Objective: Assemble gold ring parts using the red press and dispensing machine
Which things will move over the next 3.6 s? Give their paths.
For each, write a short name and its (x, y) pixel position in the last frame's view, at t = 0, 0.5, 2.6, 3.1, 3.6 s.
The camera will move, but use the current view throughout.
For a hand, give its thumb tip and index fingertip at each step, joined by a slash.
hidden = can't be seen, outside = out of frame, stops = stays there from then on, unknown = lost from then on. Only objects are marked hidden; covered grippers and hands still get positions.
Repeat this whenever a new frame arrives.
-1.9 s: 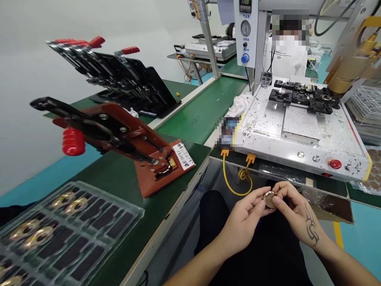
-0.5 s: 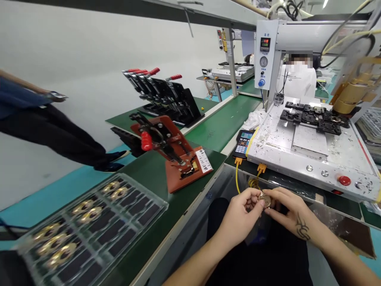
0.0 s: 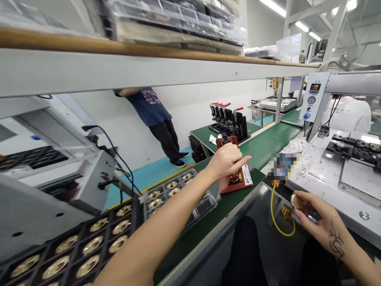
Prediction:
gold ring case: (296, 201) (264, 184) (235, 179) stops
gold ring case: hidden hidden outside (129, 230) (198, 190)
left hand: (251, 156)/(237, 165) (214, 131)/(214, 137) outside (126, 235)/(125, 239) (194, 193)/(194, 196)
right hand: (297, 211)/(294, 195) (262, 190)/(261, 180) unknown

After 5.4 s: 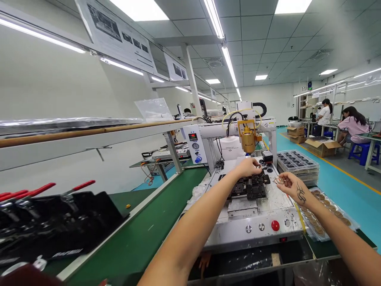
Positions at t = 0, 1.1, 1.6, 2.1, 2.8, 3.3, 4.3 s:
gold ring case: (280, 181) (249, 177) stops
gold ring case: (260, 168) (252, 270) outside outside outside outside outside
clear plastic backing film: (244, 261) (244, 261) (244, 261) (247, 265) (262, 285) (251, 275) (250, 269)
left hand: (262, 171)/(261, 169) (250, 285)/(253, 267) outside outside/(250, 283) outside outside outside
right hand: (276, 184)/(276, 178) (277, 188)/(279, 187) (267, 269)/(259, 267) (251, 273)/(247, 269) (276, 240)/(270, 237) (255, 251)/(251, 252) outside

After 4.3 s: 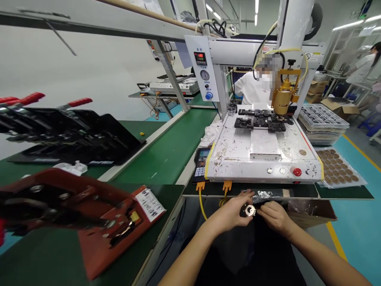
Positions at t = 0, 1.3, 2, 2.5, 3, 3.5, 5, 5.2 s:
gold ring case: (250, 211) (245, 209) (248, 212) (249, 250) (248, 235) (251, 218) (243, 226) (244, 226)
clear plastic backing film: (264, 196) (267, 195) (274, 201) (305, 205) hidden hidden hidden hidden
small brown disc: hidden hidden hidden hidden hidden (276, 209) (243, 228) (244, 228)
left hand: (248, 220)/(254, 210) (245, 218)/(248, 208) (248, 222)/(251, 214) (246, 260)/(251, 249) (251, 244)/(250, 229) (257, 224)/(251, 209) (239, 230)/(244, 213) (241, 230)/(245, 213)
right hand: (262, 216)/(253, 217) (250, 199)/(246, 198) (291, 213)/(291, 213) (325, 188)/(326, 185) (296, 194)/(296, 192) (276, 209)/(277, 208) (247, 221)/(252, 229) (247, 221)/(252, 229)

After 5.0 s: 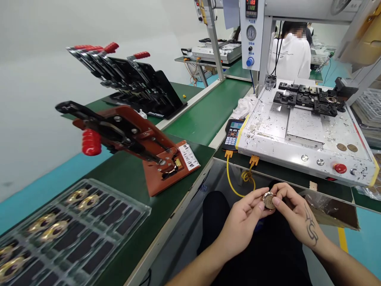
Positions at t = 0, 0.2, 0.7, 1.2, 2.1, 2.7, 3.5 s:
gold ring case: (170, 171) (170, 171) (170, 171) (170, 171) (170, 171) (164, 169) outside
gold ring case: (269, 200) (270, 200) (264, 196) (259, 192) (222, 167) (174, 162) (166, 171)
red-handled press lever: (91, 142) (91, 142) (91, 142) (91, 142) (22, 71) (51, 81) (51, 81)
small brown disc: (269, 202) (270, 202) (264, 196) (259, 191) (222, 167) hidden hidden
left hand: (267, 203)/(271, 190) (269, 203)/(272, 190) (264, 203)/(264, 180) (260, 196)/(260, 196) outside (169, 175)/(169, 169) outside
right hand: (274, 197)/(277, 206) (274, 198)/(277, 206) (269, 199)/(266, 197) (261, 195)/(261, 188) (221, 176)/(216, 162) (176, 168)/(173, 163) (167, 172)/(162, 169)

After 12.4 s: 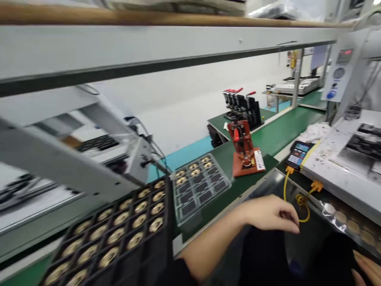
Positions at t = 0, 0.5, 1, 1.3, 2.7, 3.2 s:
gold ring case: hidden hidden (255, 171) (343, 200) outside outside

